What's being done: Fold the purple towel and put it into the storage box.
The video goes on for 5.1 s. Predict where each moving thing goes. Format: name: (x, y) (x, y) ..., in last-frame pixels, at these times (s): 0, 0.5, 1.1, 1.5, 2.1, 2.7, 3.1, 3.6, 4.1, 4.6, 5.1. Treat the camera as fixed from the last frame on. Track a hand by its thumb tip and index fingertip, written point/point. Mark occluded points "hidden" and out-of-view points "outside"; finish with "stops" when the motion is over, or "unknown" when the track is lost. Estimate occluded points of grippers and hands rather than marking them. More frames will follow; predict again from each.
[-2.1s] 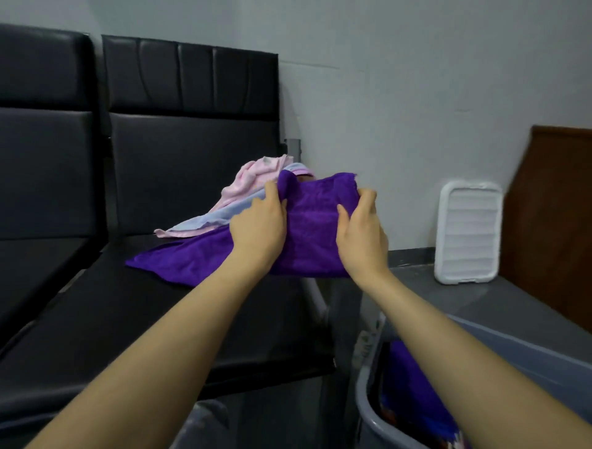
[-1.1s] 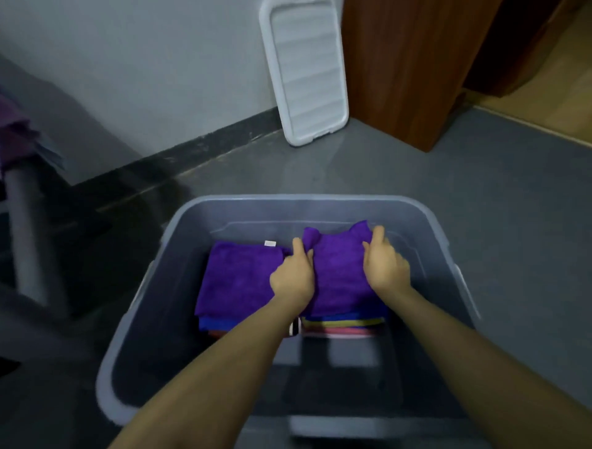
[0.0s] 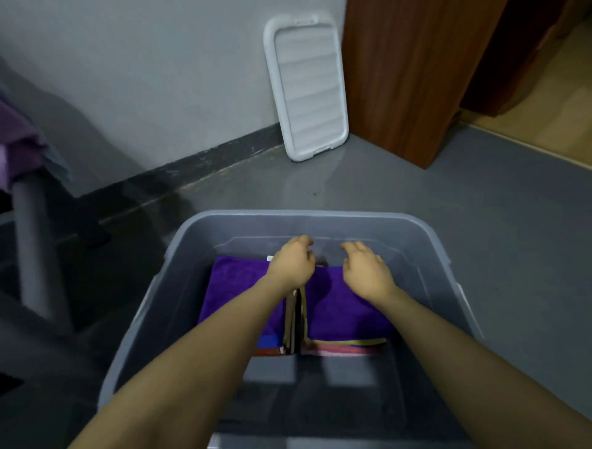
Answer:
left hand: (308, 252)/(310, 243) (167, 114)/(184, 120) outside outside outside unknown
right hand: (349, 258)/(344, 245) (251, 131)/(235, 128) outside outside outside outside outside unknown

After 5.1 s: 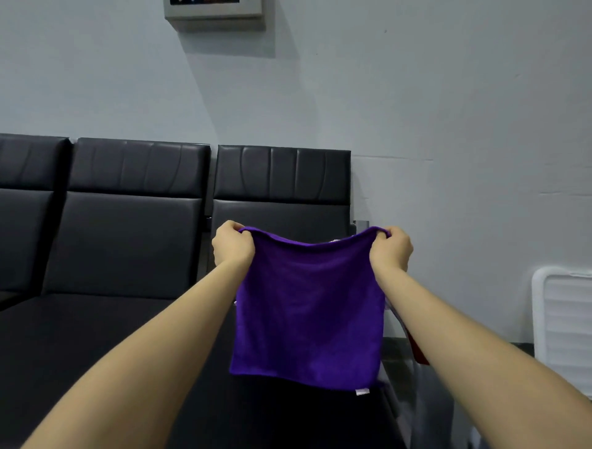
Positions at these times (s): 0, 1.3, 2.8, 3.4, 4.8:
purple towel: (310, 313) (307, 374) (294, 385) (337, 391) (344, 335)
left hand: (240, 235)/(247, 229) (251, 328)/(249, 329) (250, 346)/(255, 333) (330, 356)/(325, 330) (311, 307)/(297, 305)
right hand: (386, 233)/(375, 234) (368, 338)/(371, 340) (290, 386)/(288, 363) (362, 354)/(355, 352) (364, 311)/(376, 303)

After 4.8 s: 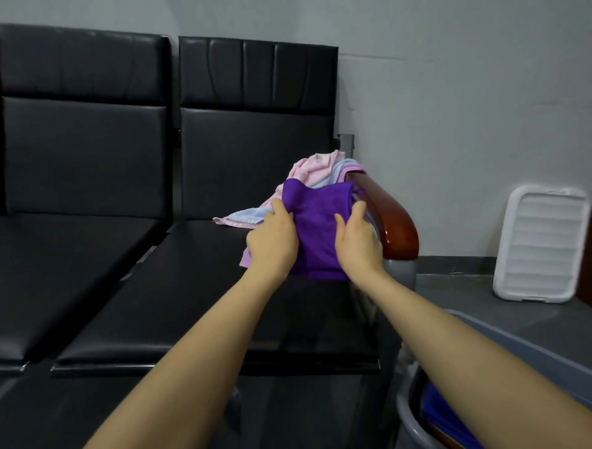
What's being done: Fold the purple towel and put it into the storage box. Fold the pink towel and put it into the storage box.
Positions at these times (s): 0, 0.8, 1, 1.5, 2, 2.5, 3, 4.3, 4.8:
purple towel: (317, 230) (522, 329) (507, 365) (481, 399) (486, 398) (470, 369) stops
lilac-pink towel: (350, 171) (350, 171) (350, 171) (350, 171) (350, 171) (350, 171) (350, 171) (295, 231) (282, 243)
left hand: (287, 210)/(273, 209) (493, 301)/(478, 292) (475, 334)/(468, 324) (462, 384)/(467, 367) (477, 402)/(471, 364) (508, 305)/(502, 299) (424, 201)/(422, 204) (281, 240)/(288, 238) (260, 256)/(267, 258)
right hand: (341, 210)/(354, 203) (560, 322)/(569, 327) (540, 356)/(551, 362) (505, 401)/(515, 392) (509, 405)/(513, 398) (554, 332)/(545, 324) (469, 229)/(458, 224) (306, 238)/(300, 229) (303, 255)/(298, 245)

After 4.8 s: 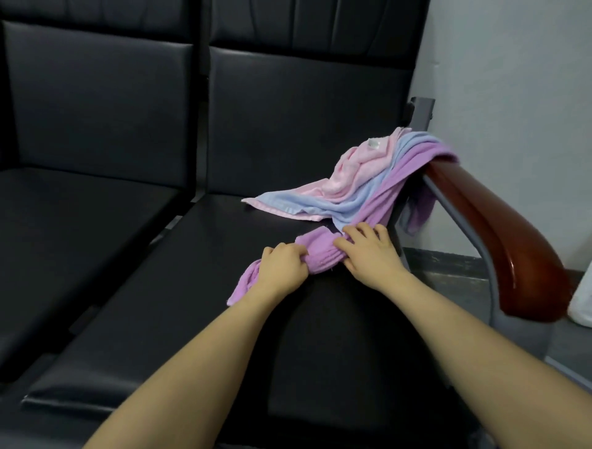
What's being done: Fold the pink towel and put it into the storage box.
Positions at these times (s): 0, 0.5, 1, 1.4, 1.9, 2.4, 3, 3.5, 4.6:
lilac-pink towel: (324, 248) (298, 264) (322, 263) (337, 266) (344, 262) (343, 245) (352, 268) (347, 243) (324, 245)
left hand: (294, 262)/(302, 265) (261, 276)/(267, 266) (298, 281)/(304, 264) (322, 262)/(311, 261) (326, 269)/(318, 264) (324, 221)/(322, 212) (377, 238)/(369, 247) (319, 194)/(322, 211) outside
right hand: (348, 264)/(343, 249) (301, 276)/(297, 268) (343, 281)/(344, 262) (360, 280)/(364, 277) (364, 279)/(384, 274) (394, 241)/(391, 236) (395, 245)/(383, 235) (408, 229)/(397, 226) (536, 60)/outside

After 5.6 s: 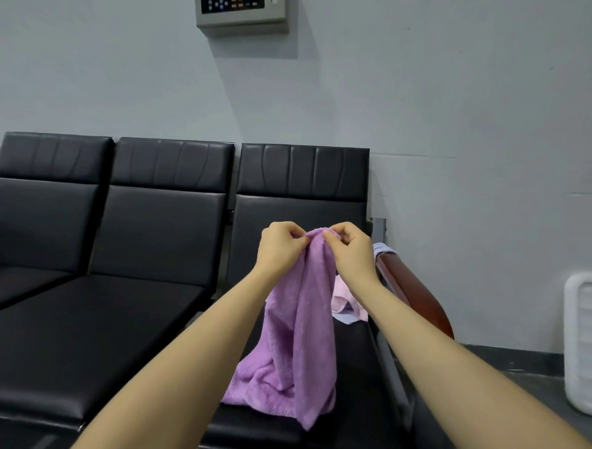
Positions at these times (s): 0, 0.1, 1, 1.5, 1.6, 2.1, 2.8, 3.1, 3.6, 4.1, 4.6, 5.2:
lilac-pink towel: (298, 333) (301, 334) (298, 331) (305, 307) (309, 298) (312, 305) (311, 295) (316, 297) (318, 284) (313, 300) (318, 297) (324, 300)
left hand: (308, 234)/(310, 236) (313, 243)/(319, 241) (296, 238)/(307, 237) (262, 202)/(273, 188) (254, 202)/(267, 179) (250, 199)/(264, 190) (273, 199)/(272, 202) (247, 212)/(255, 210) (243, 194)/(253, 195) (243, 203)/(250, 205) (244, 201)/(253, 200) (246, 202)/(255, 202)
right hand: (325, 231)/(325, 235) (329, 230)/(328, 235) (342, 253)/(324, 251) (359, 212)/(347, 200) (366, 201)/(356, 186) (395, 207)/(387, 190) (416, 208)/(409, 184) (415, 211)/(407, 197) (415, 196)/(410, 184) (412, 207)/(406, 209) (418, 209)/(411, 201) (430, 213)/(420, 212)

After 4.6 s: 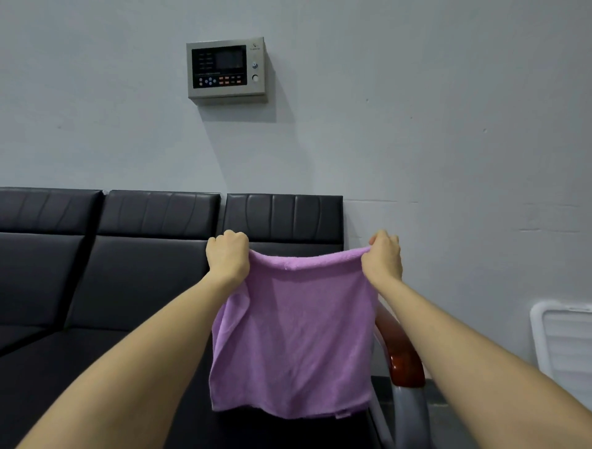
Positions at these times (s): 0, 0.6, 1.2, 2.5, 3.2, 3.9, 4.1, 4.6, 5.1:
lilac-pink towel: (298, 335) (303, 337) (292, 357) (290, 408) (280, 405) (270, 411) (270, 411) (271, 411) (266, 415)
left hand: (230, 250)/(237, 248) (231, 250)/(240, 250) (231, 290)/(240, 285) (227, 364)/(224, 370) (216, 363)/(220, 361) (212, 392)/(193, 382) (219, 389)/(194, 394) (208, 392)/(204, 376) (206, 403)/(192, 403)
right hand: (378, 251)/(373, 245) (389, 254)/(381, 253) (357, 281)/(343, 277) (338, 346)/(335, 355) (334, 364)/(339, 362) (314, 366)/(320, 355) (281, 388)/(280, 373) (267, 417)/(265, 383) (265, 424)/(263, 395)

